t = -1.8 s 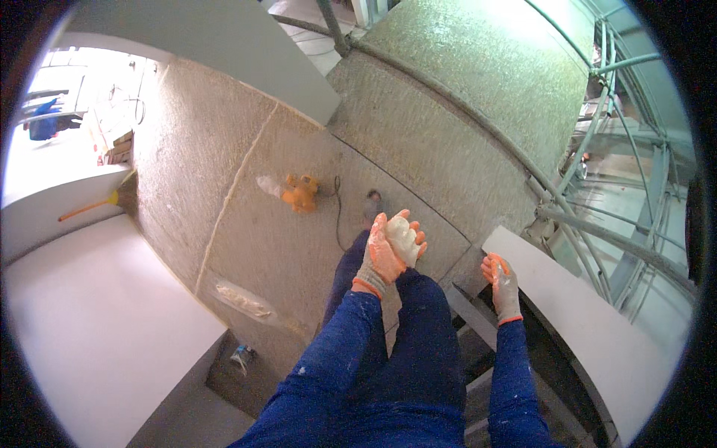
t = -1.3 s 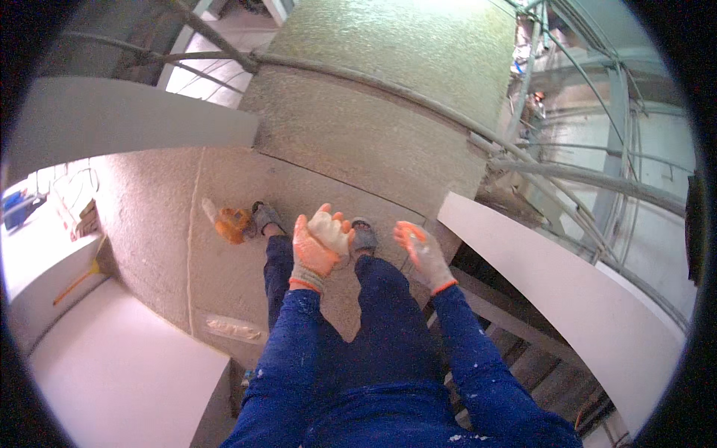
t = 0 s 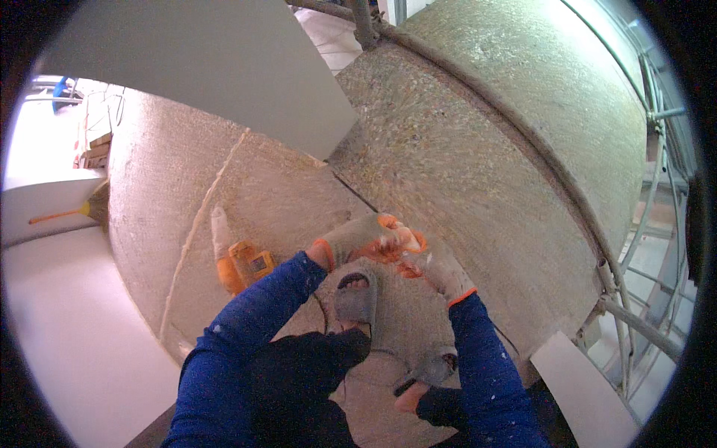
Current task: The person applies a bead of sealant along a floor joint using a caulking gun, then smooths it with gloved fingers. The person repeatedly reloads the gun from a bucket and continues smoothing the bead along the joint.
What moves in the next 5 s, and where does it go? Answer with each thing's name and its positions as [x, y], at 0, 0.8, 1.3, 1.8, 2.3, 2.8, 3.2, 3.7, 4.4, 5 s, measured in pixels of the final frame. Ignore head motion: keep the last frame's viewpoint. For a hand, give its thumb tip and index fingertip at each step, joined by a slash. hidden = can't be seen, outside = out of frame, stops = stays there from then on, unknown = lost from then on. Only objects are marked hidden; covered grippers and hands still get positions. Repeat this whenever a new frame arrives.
cream-colored sealant putty: [392, 239] [357, 245] [360, 214] [351, 193] [357, 192] [354, 191] [354, 193] [359, 198] [365, 201] [370, 207]
left hand: [406, 242]/[408, 242] [354, 237]/[360, 239] [357, 220]/[362, 209] [344, 187]/[351, 189] [346, 194]/[352, 182] [332, 197]/[326, 178] [346, 197]/[334, 176] [339, 192]/[336, 171] [332, 179]/[331, 171] [342, 191]/[336, 169]
right hand: [397, 243]/[394, 235] [356, 249]/[362, 243] [368, 228]/[370, 218] [352, 197]/[356, 197] [360, 196]/[361, 193] [362, 203]/[367, 195] [362, 206]/[364, 200] [371, 210]/[372, 207] [384, 223]/[383, 214] [397, 230]/[395, 220]

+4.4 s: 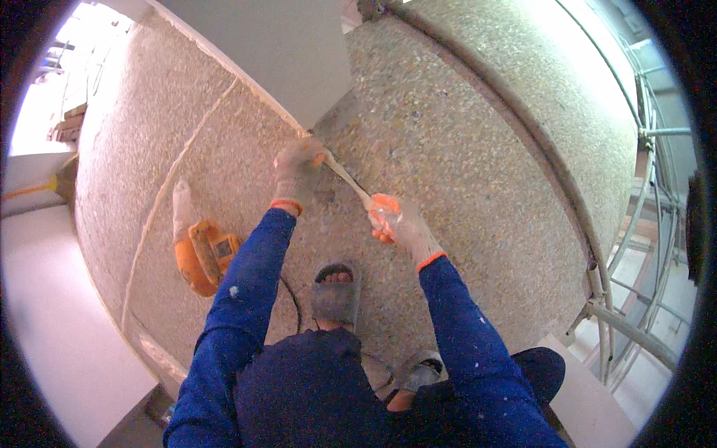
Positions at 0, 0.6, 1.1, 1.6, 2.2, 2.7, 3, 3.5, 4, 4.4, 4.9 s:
cream-colored sealant putty: [352, 183] [359, 189] [358, 188] [369, 201] [362, 190] [366, 195] stops
left hand: [316, 155]/[315, 147] [326, 170]/[322, 144] [343, 189]/[333, 161] [360, 199]/[364, 183] [346, 197]/[340, 167] [343, 185]/[349, 169] [346, 181]/[354, 173] [343, 182]/[337, 155] [345, 175]/[336, 151] [331, 170]/[334, 147] [336, 176]/[321, 146]
right hand: [375, 208]/[373, 198] [390, 216]/[387, 205] [379, 207]/[373, 193] [383, 201]/[373, 189] [379, 207]/[377, 198] [383, 205]/[380, 197] [383, 205]/[379, 198] [384, 204]/[380, 198] [381, 211]/[380, 200] stops

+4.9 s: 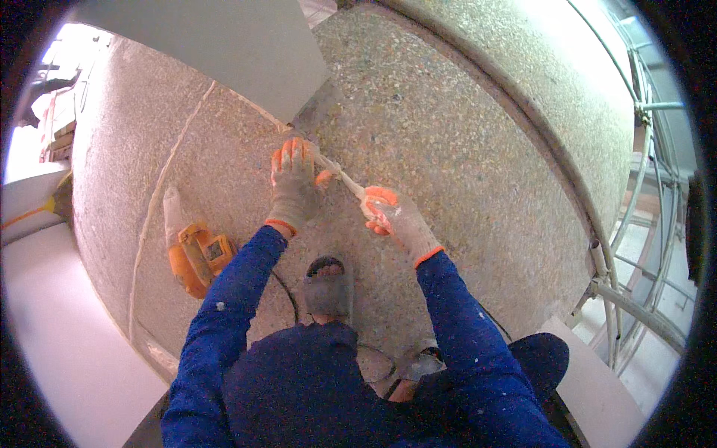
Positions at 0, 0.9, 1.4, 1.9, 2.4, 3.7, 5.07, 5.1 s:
cream-colored sealant putty: [351, 185] [352, 185] [357, 188] [361, 191] [374, 198] [373, 204] [361, 200] [361, 199]
left hand: [321, 167]/[303, 138] [323, 150]/[301, 129] [318, 164]/[319, 145] [342, 180]/[350, 169] [353, 185]/[361, 177] [356, 201]/[367, 189] [328, 178]/[338, 163] [327, 177]/[338, 162]
right hand: [369, 204]/[367, 191] [368, 208]/[366, 194] [378, 207]/[375, 191] [383, 203]/[379, 194] [400, 199]/[390, 196] [389, 214]/[386, 200] [383, 218]/[380, 209] [382, 218]/[379, 208]

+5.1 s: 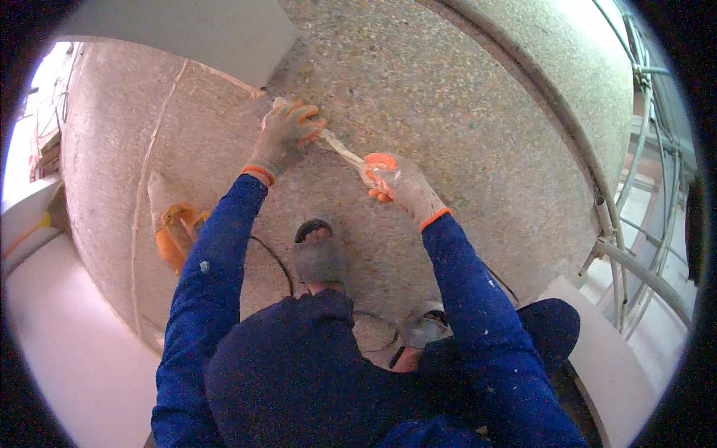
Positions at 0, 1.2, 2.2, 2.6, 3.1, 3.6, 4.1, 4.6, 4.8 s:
cream-colored sealant putty: [345, 153] [354, 153] [349, 150] [359, 159] [370, 157] [376, 168] [375, 163] stops
left hand: [308, 134]/[318, 118] [335, 146]/[321, 119] [328, 145]/[319, 122] [338, 148]/[344, 136] [353, 154]/[361, 141] [365, 161]/[359, 152] [328, 150]/[323, 131] [385, 175]/[400, 175] [388, 176]/[392, 178]
right hand: [368, 170]/[366, 161] [376, 171]/[372, 161] [378, 172]/[373, 161] [387, 173]/[384, 162] [396, 177]/[392, 154] [394, 189]/[393, 174] [400, 171]/[405, 147] [427, 147]/[406, 156] [413, 177]/[406, 156]

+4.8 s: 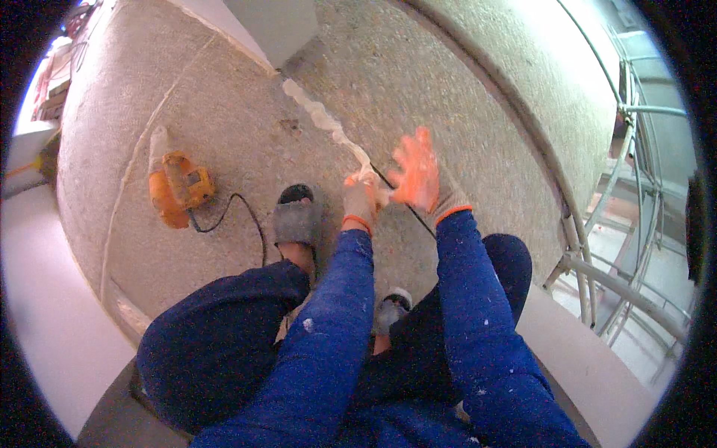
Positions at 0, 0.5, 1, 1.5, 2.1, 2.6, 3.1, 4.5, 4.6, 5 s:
cream-colored sealant putty: [357, 152] [360, 155] [363, 162] [359, 156] [336, 137] [366, 168] [373, 176] [343, 148] [343, 149] [340, 144]
left hand: [369, 169]/[372, 173] [353, 162]/[382, 172] [352, 153]/[346, 144] [356, 162]/[338, 142] [368, 163]/[355, 140] [347, 135]/[329, 115] [354, 147]/[338, 126] [298, 98]/[277, 86] [297, 100]/[277, 87] [290, 92]/[273, 79]
right hand: [392, 164]/[388, 152] [378, 181]/[387, 167] [379, 176]/[384, 181] [379, 180]/[385, 180] [384, 180]/[388, 178] [385, 184]/[388, 181] stops

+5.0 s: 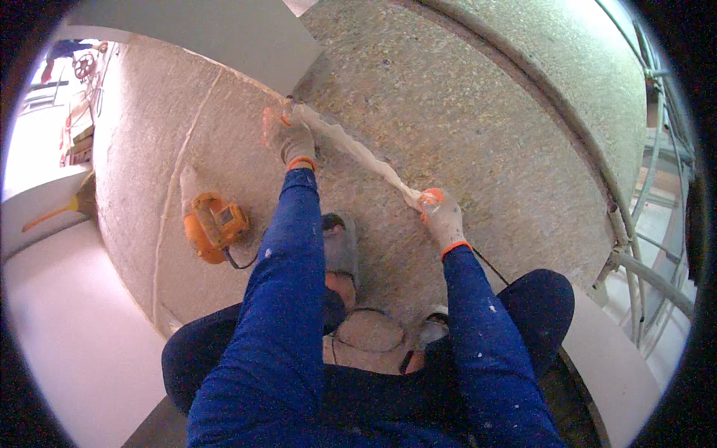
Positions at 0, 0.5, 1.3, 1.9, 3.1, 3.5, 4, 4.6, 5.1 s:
cream-colored sealant putty: [370, 160] [372, 163] [414, 193] [364, 155] [423, 201] [434, 208] [418, 195] [403, 183] [417, 196]
left hand: [310, 113]/[291, 102] [317, 109]/[295, 98] [402, 194]/[410, 174] [402, 194]/[410, 185] [407, 195]/[410, 186] [416, 200]/[426, 194] [403, 187]/[401, 177] [420, 211]/[407, 183] [408, 199]/[394, 173]
right hand: [422, 198]/[425, 196] [422, 199]/[424, 197] [424, 207]/[429, 207] [419, 207]/[428, 198] [442, 222]/[449, 215] [452, 238]/[452, 224] [451, 231]/[451, 215] [451, 228]/[451, 214] [453, 230]/[451, 220]

